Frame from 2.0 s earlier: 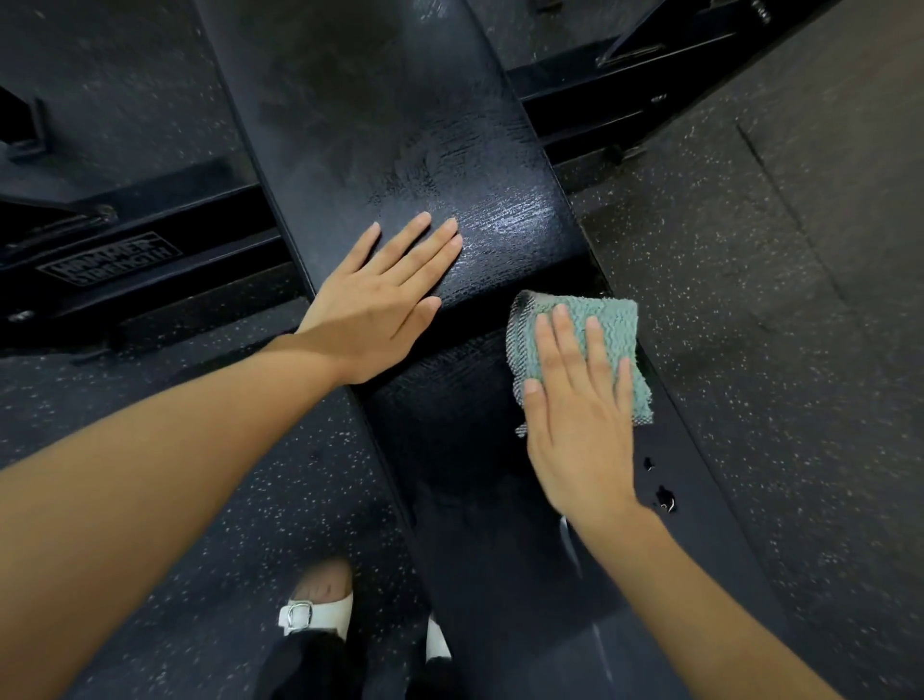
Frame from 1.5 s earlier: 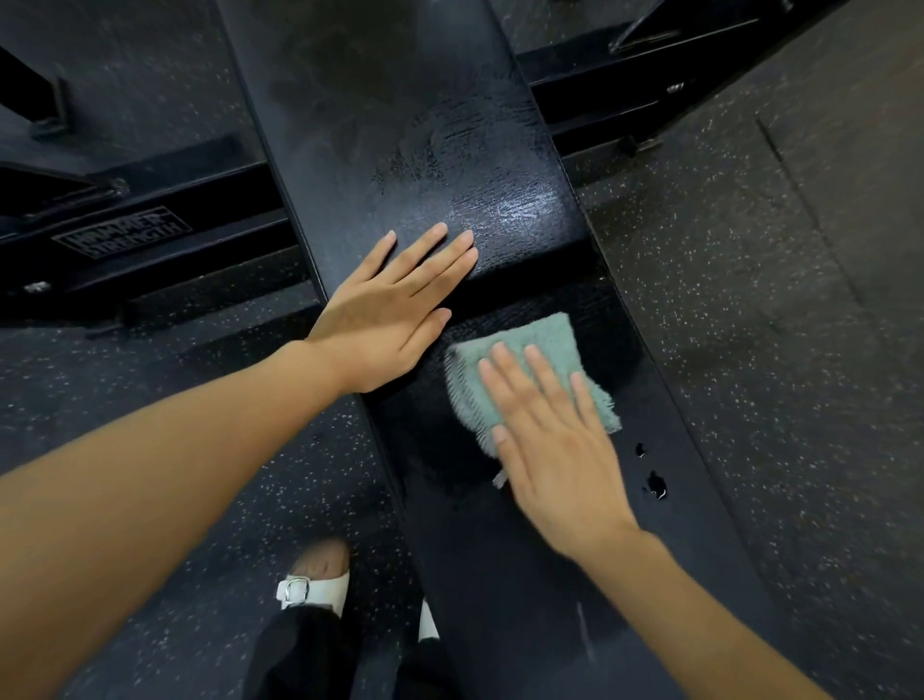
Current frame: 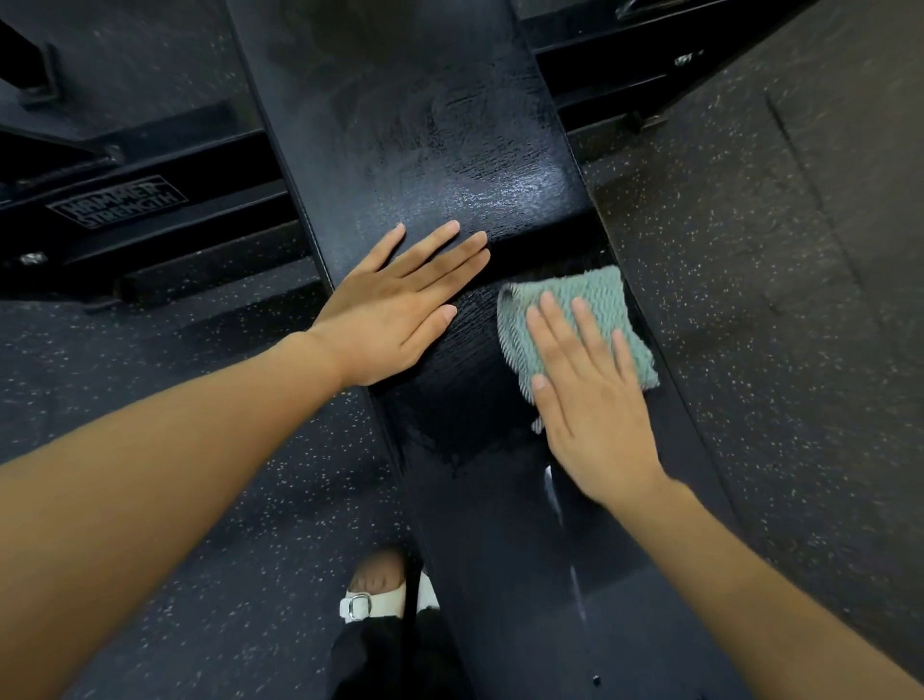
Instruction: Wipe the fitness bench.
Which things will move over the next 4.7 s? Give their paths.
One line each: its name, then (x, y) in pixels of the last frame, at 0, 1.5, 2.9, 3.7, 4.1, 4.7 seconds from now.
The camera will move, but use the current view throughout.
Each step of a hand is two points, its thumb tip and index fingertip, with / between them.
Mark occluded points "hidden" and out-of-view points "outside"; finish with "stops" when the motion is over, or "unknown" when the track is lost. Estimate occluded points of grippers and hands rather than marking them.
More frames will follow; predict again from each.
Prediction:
teal cleaning cloth: (575, 335) (500, 429) (477, 468) (565, 492) (575, 504) (558, 510)
left hand: (451, 303)/(479, 248) (452, 313)/(483, 261) (455, 324)/(482, 267) (480, 394)/(512, 337) (488, 400)/(513, 338) (492, 408)/(517, 349)
right hand: (544, 372)/(537, 308) (476, 478)/(466, 410) (434, 508)/(440, 438) (522, 530)/(528, 456) (555, 555)/(540, 486) (515, 557)/(515, 483)

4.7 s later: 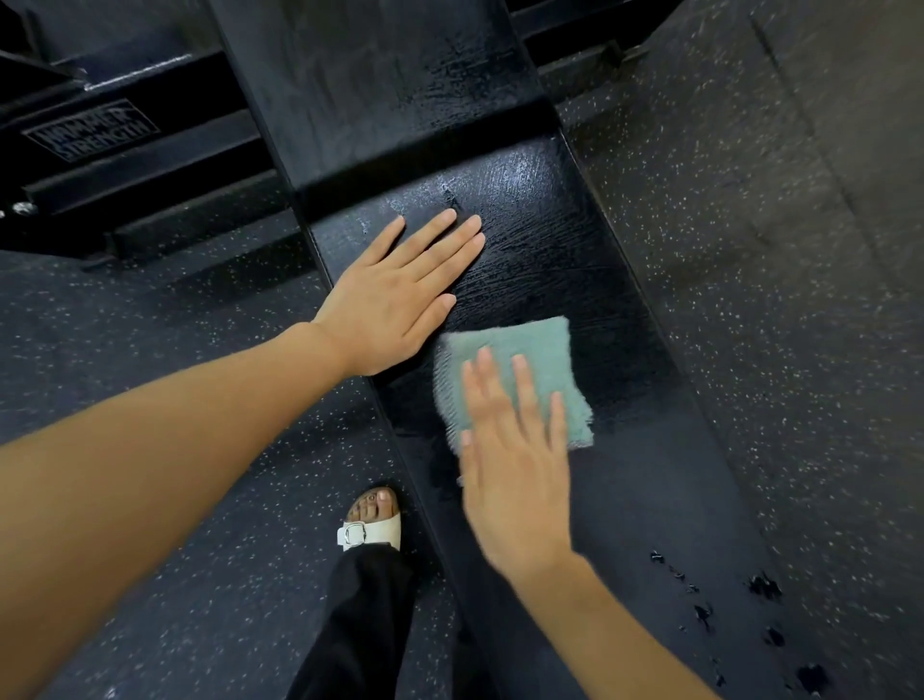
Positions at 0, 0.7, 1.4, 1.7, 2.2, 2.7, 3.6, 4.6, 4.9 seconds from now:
teal cleaning cloth: (514, 385) (617, 367) (630, 363) (622, 339) (635, 448) (479, 463) (486, 465) (485, 472) (587, 464)
left hand: (447, 291)/(472, 238) (460, 304)/(481, 246) (474, 319)/(496, 261) (474, 320)/(494, 261) (470, 347)/(495, 288) (465, 347)/(495, 291) (465, 347)/(494, 291) (471, 351)/(494, 291) (483, 379)/(501, 317)
right hand: (473, 430)/(473, 363) (586, 405)/(585, 344) (588, 406)/(592, 338) (582, 376)/(588, 310) (601, 494)/(596, 425) (435, 509)/(433, 440) (435, 507)/(440, 437) (446, 532)/(439, 462) (565, 513)/(555, 445)

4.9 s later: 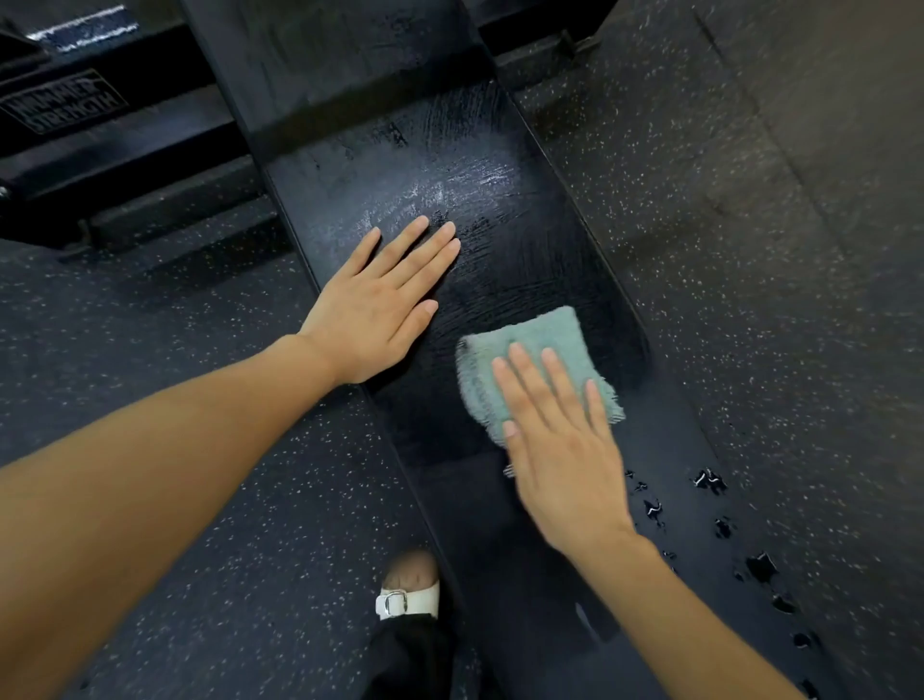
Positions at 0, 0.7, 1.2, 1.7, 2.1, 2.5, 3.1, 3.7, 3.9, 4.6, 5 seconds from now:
teal cleaning cloth: (536, 375) (477, 450) (571, 432) (628, 368) (664, 477) (635, 396) (589, 490) (541, 482) (484, 512) (571, 504) (510, 529)
left hand: (432, 299)/(449, 243) (448, 350)/(474, 296) (448, 349)/(474, 295) (451, 348)/(473, 294) (456, 356)/(472, 296) (463, 366)/(475, 306) (466, 368)/(473, 308) (465, 403)/(479, 343) (465, 403)/(479, 343) (467, 410)/(479, 348) (469, 422)/(481, 359)
right hand: (517, 422)/(506, 362) (432, 507)/(431, 439) (552, 480)/(542, 420) (606, 400)/(606, 341) (637, 531)/(632, 463) (609, 443)/(599, 380) (571, 561)/(548, 492) (503, 534)/(496, 463) (451, 577)/(434, 507) (526, 541)/(530, 473) (490, 589)/(481, 519)

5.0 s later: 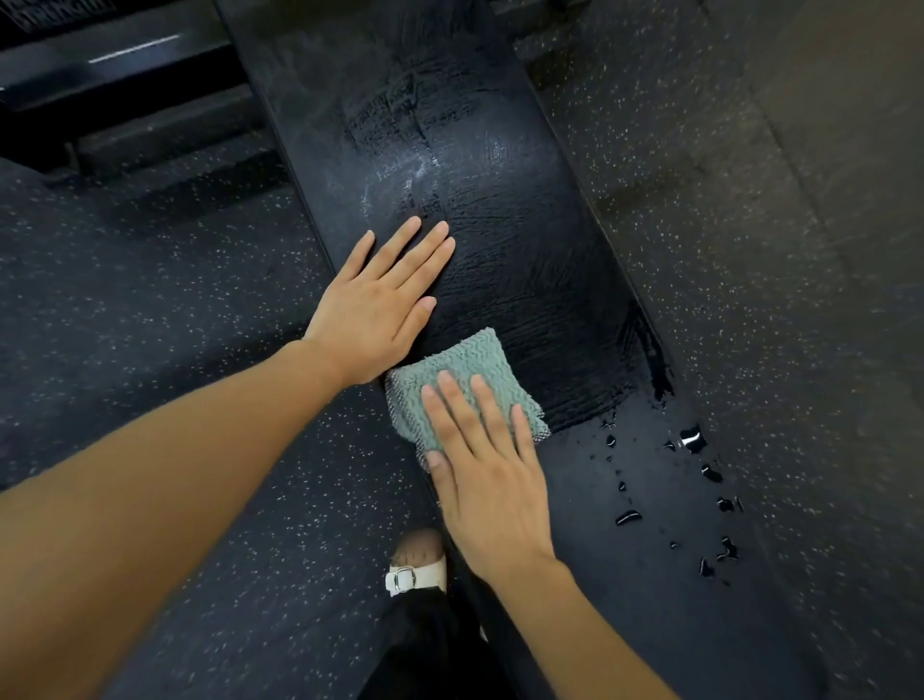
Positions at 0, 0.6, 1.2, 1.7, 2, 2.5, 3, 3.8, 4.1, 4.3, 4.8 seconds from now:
teal cleaning cloth: (463, 395) (571, 397) (581, 431) (499, 469) (516, 468) (549, 455) (565, 458) (686, 495) (656, 421) (635, 371) (674, 497)
left hand: (429, 294)/(444, 241) (443, 328)/(462, 273) (460, 357)/(479, 300) (462, 360)/(481, 303) (463, 364)/(483, 309) (465, 372)/(487, 314) (476, 385)/(494, 327) (550, 438)/(558, 374) stops
right hand: (442, 446)/(437, 387) (523, 425)/(541, 369) (567, 486)/(555, 425) (452, 529)/(462, 458) (504, 521)/(499, 455) (507, 504)/(519, 440) (557, 515)/(546, 452) (677, 548)/(666, 481) (635, 461)/(633, 397) (622, 405)/(616, 341) (658, 553)/(649, 483)

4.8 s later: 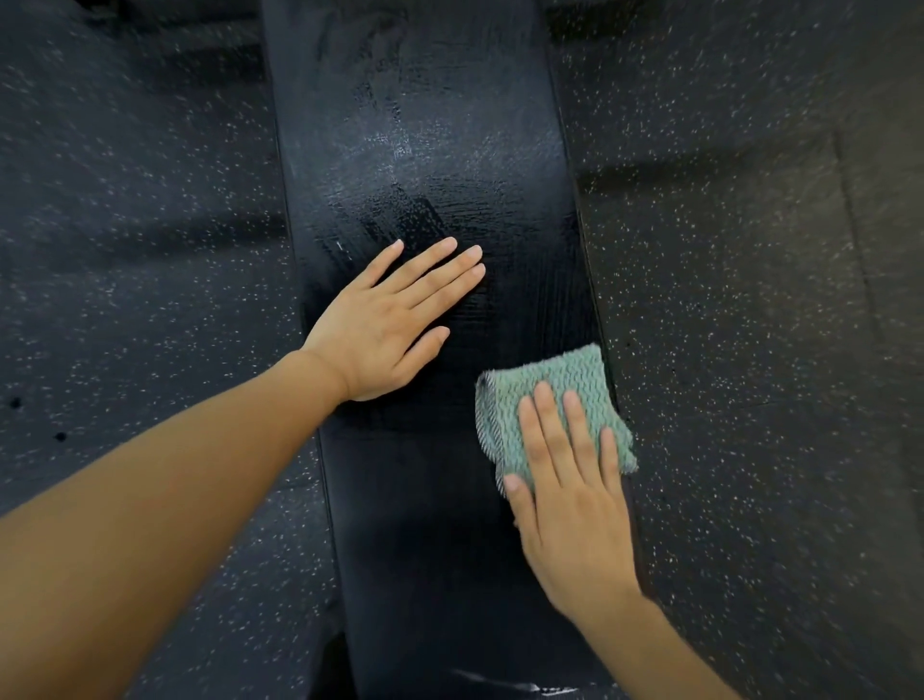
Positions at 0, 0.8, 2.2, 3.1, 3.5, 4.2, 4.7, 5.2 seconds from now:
teal cleaning cloth: (553, 419) (553, 377) (485, 462) (385, 456) (490, 441) (433, 485) (566, 526) (547, 515)
left hand: (441, 323)/(472, 262) (447, 366)/(473, 306) (420, 385)/(465, 336) (409, 380)/(462, 342) (408, 378)/(462, 342) (428, 421)/(475, 374) (459, 456)/(501, 404) (458, 454)/(500, 403)
right hand: (519, 468)/(533, 400) (513, 419)/(534, 356) (446, 494)/(474, 430) (341, 498)/(363, 435) (436, 460)/(471, 403) (401, 533)/(421, 467) (540, 570)/(566, 503) (472, 522)/(518, 465)

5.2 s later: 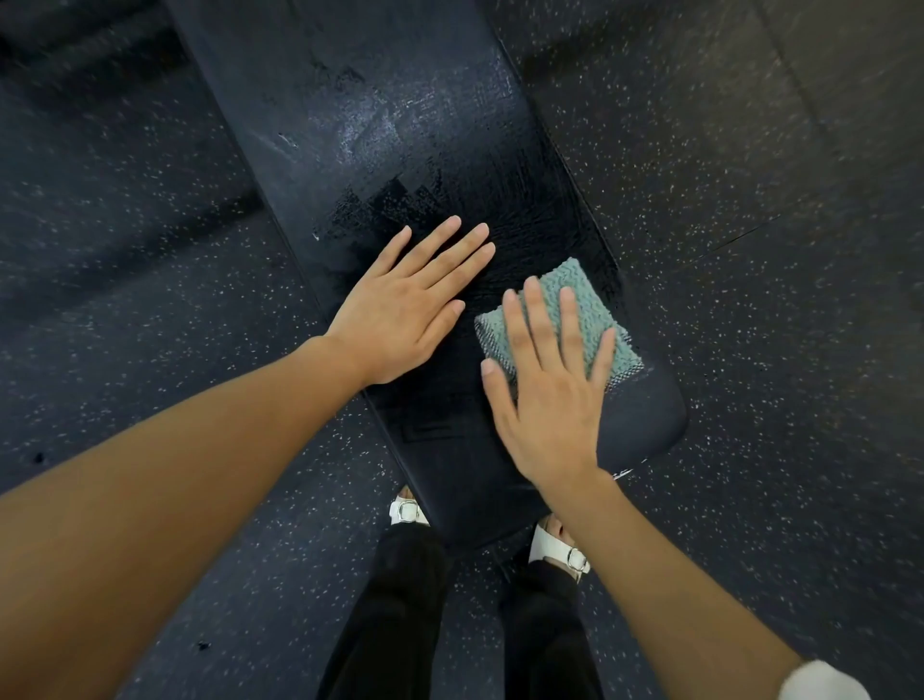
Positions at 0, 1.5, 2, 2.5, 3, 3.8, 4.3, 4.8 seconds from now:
teal cleaning cloth: (557, 326) (619, 397) (596, 344) (467, 434) (539, 399) (535, 440) (611, 425) (595, 434)
left hand: (459, 297)/(483, 242) (491, 333)/(495, 273) (478, 342)/(499, 283) (459, 345)/(490, 294) (456, 343)/(488, 292) (461, 348)/(485, 292) (476, 381)/(492, 318) (485, 401)/(498, 339)
right hand: (492, 357)/(517, 295) (603, 427)/(582, 373) (564, 374)/(562, 316) (423, 471)/(423, 408) (511, 428)/(515, 369) (518, 475)/(515, 413) (571, 447)/(593, 390) (574, 469)/(573, 412)

